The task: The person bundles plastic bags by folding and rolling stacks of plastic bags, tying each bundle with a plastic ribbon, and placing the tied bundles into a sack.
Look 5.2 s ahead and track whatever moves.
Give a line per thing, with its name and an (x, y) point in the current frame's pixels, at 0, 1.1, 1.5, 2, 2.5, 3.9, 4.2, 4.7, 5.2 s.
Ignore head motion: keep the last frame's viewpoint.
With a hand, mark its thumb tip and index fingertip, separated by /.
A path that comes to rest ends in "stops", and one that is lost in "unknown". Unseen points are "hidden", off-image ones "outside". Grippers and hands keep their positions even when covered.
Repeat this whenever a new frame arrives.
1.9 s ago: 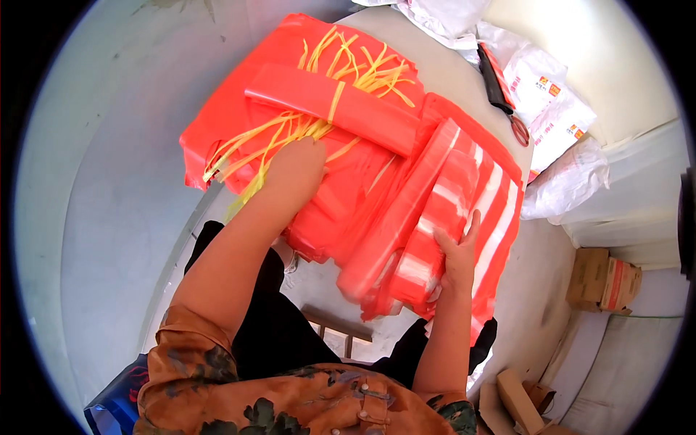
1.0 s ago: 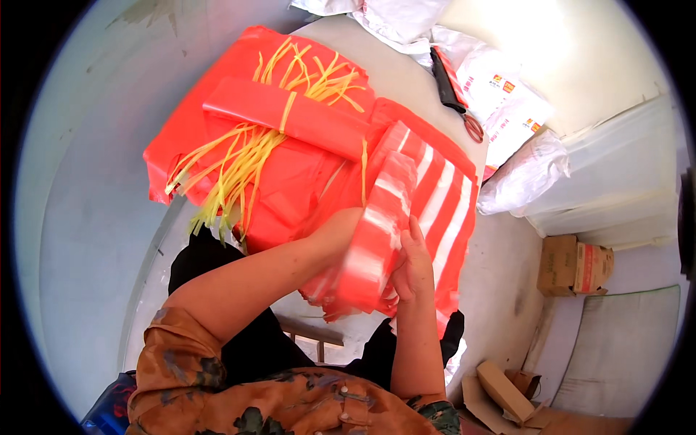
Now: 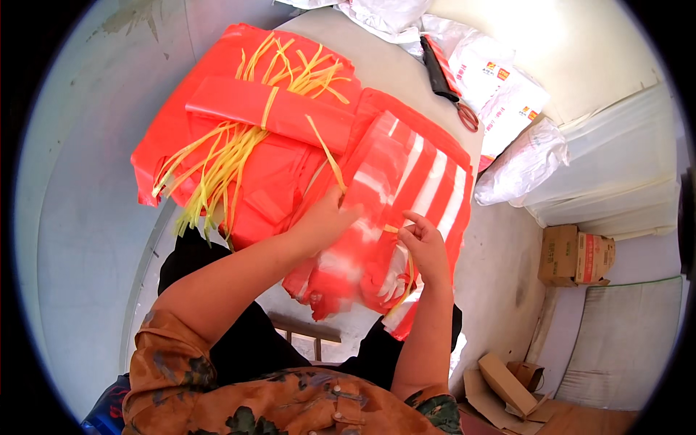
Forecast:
yellow plastic ribbon: (383, 227) (388, 209) (380, 205) (375, 207) (374, 210) (378, 195) (379, 196) (370, 207) (366, 215)
left hand: (361, 204)/(357, 195) (371, 212)/(369, 207) (368, 212)/(359, 211) (368, 206)/(368, 203) (334, 196)/(330, 195) (363, 209)/(359, 208) (359, 216)/(358, 212) (353, 216)/(351, 216) (339, 202)/(337, 201)
right hand: (399, 231)/(403, 213) (368, 215)/(370, 209) (379, 215)/(380, 205) (376, 215)/(373, 210) (397, 213)/(391, 213) (374, 213)/(376, 203) (373, 215)/(376, 200) (369, 219)/(375, 204) (372, 228)/(382, 214)

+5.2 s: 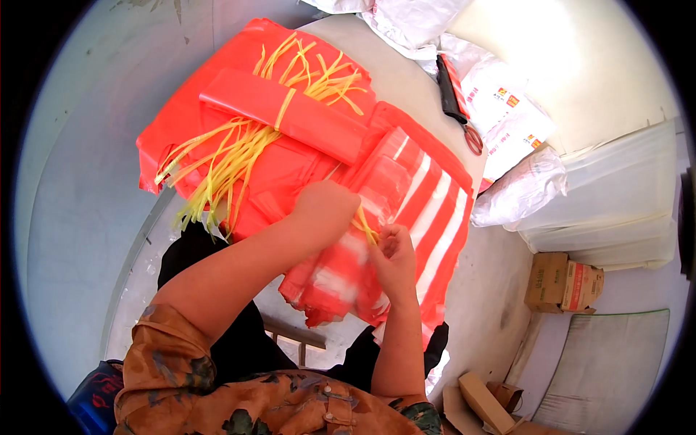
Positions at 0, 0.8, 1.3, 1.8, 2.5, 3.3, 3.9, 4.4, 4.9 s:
rolled bundle of red-and-white striped plastic bags: (355, 235) (352, 215) (403, 236) (441, 296) (403, 378) (393, 374) (408, 377) (426, 380) (426, 380)
yellow plastic ribbon: (367, 227) (367, 212) (406, 225) (441, 293) (398, 378) (385, 377) hidden hidden (419, 388)
left hand: (341, 212)/(340, 211) (357, 194)/(369, 205) (389, 236)/(381, 200) (353, 259)/(378, 222) (339, 252)/(373, 222) (348, 253)/(374, 221) (389, 307)/(399, 302) (301, 367)/(292, 356) (308, 358)/(308, 359)
right hand: (371, 241)/(382, 228) (389, 237)/(409, 210) (398, 264)/(423, 238) (445, 330)/(458, 304) (395, 391)/(400, 384) (380, 394)/(400, 390) (386, 367)/(385, 357) (323, 377)/(322, 375) (337, 354)/(331, 349)

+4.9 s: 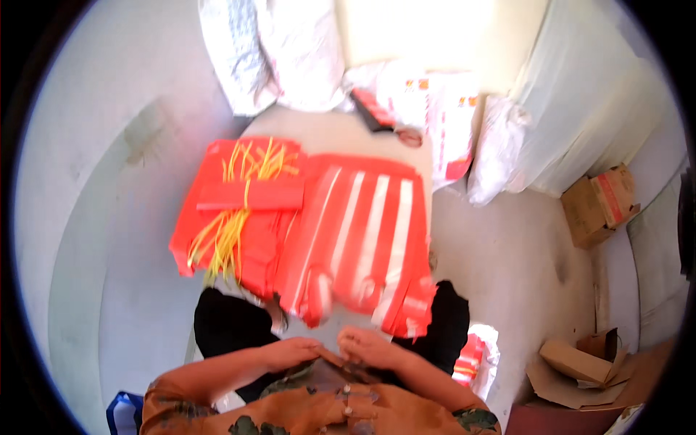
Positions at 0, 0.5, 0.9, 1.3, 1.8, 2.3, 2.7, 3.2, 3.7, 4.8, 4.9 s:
left hand: (320, 357)/(325, 360) (314, 351)/(320, 354) (308, 364)/(315, 361) (312, 372)/(320, 366) (307, 370)/(317, 362) (314, 341)/(324, 346) (324, 365)/(339, 352) (328, 376)/(344, 368) (321, 367)/(335, 362) (338, 373)/(349, 375) (340, 375)/(350, 375)
right hand: (340, 346)/(339, 346) (331, 382)/(323, 379) (330, 329)/(327, 323) (347, 342)/(340, 331) (352, 337)/(346, 337) (329, 351)/(320, 347) (340, 377)/(327, 382) (353, 393)/(340, 398) (347, 387)/(334, 390) (362, 392)/(346, 394) unknown

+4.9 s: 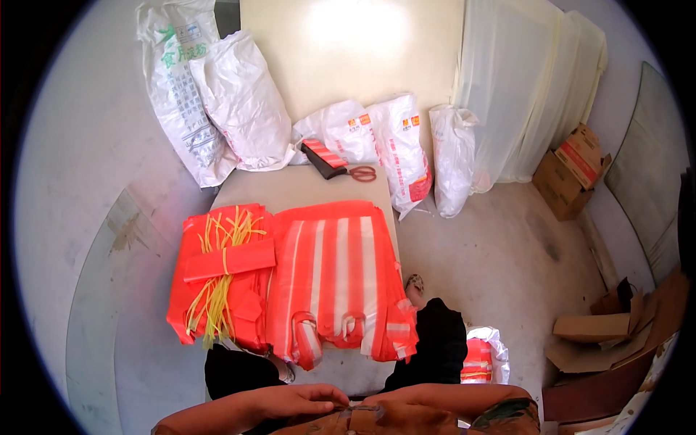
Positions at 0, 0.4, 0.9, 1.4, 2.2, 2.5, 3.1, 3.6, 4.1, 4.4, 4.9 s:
left hand: (334, 404)/(347, 404) (321, 386)/(326, 381) (318, 395)/(323, 387) (308, 398)/(315, 391) (315, 399)/(324, 395) (315, 405)/(322, 408) (306, 408)/(317, 414) (304, 413)/(316, 417) (314, 418)/(322, 423) (313, 405)/(320, 413) (309, 414)/(311, 419)

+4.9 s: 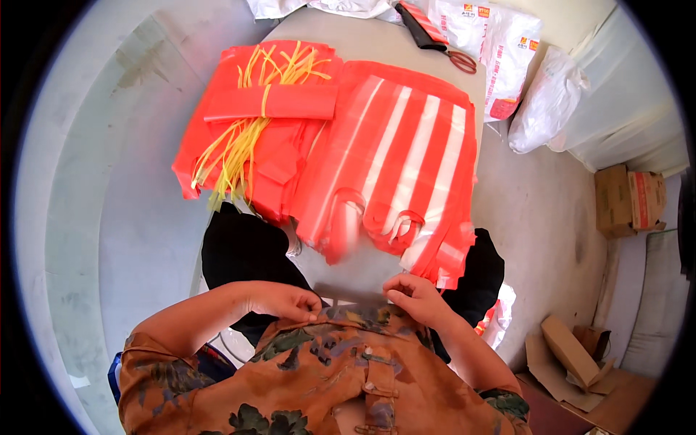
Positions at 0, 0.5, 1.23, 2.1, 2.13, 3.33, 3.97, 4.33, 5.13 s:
thin stack of red-and-white striped plastic bags: (391, 159) (391, 159) (398, 156) (391, 145) (391, 146) (396, 142) (399, 149) (394, 153) (387, 160)
left hand: (315, 321)/(314, 325) (332, 269)/(332, 266) (337, 265)/(335, 264) (370, 223)/(373, 206) (369, 219)/(373, 204) (318, 158)/(313, 148) (328, 198)/(313, 167) (311, 207)/(307, 180) (366, 206)/(369, 188)
right hand: (389, 294)/(385, 289) (384, 271)/(384, 257) (396, 198)/(387, 200) (398, 181)/(392, 194) (400, 181)/(394, 195) (411, 181)/(399, 180) (399, 190)/(389, 194) (392, 213)/(387, 206) (373, 251)/(370, 245)

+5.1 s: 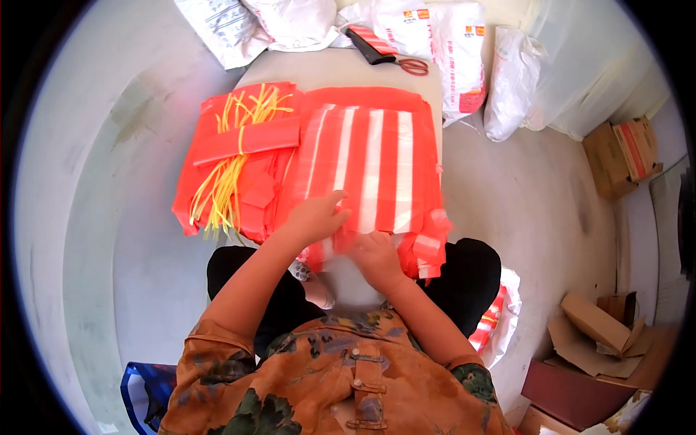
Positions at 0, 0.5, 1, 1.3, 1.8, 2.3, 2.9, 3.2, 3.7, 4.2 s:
left hand: (340, 214)/(341, 198) (340, 242)/(350, 230) (337, 211)/(346, 211) (336, 208)/(345, 213) (342, 244)/(349, 238) (346, 248)/(353, 240) (350, 246)/(354, 240) (350, 235)/(349, 229) (352, 221)/(347, 214) (335, 226)/(339, 210)
right hand: (354, 255)/(349, 250) (352, 248)/(351, 242) (436, 212)/(437, 201) (415, 216)/(425, 196) (423, 244)/(410, 242) (379, 212)/(367, 209) (360, 222)/(355, 207) (370, 228)/(366, 215) (369, 236)/(363, 221) (373, 219)/(371, 214)

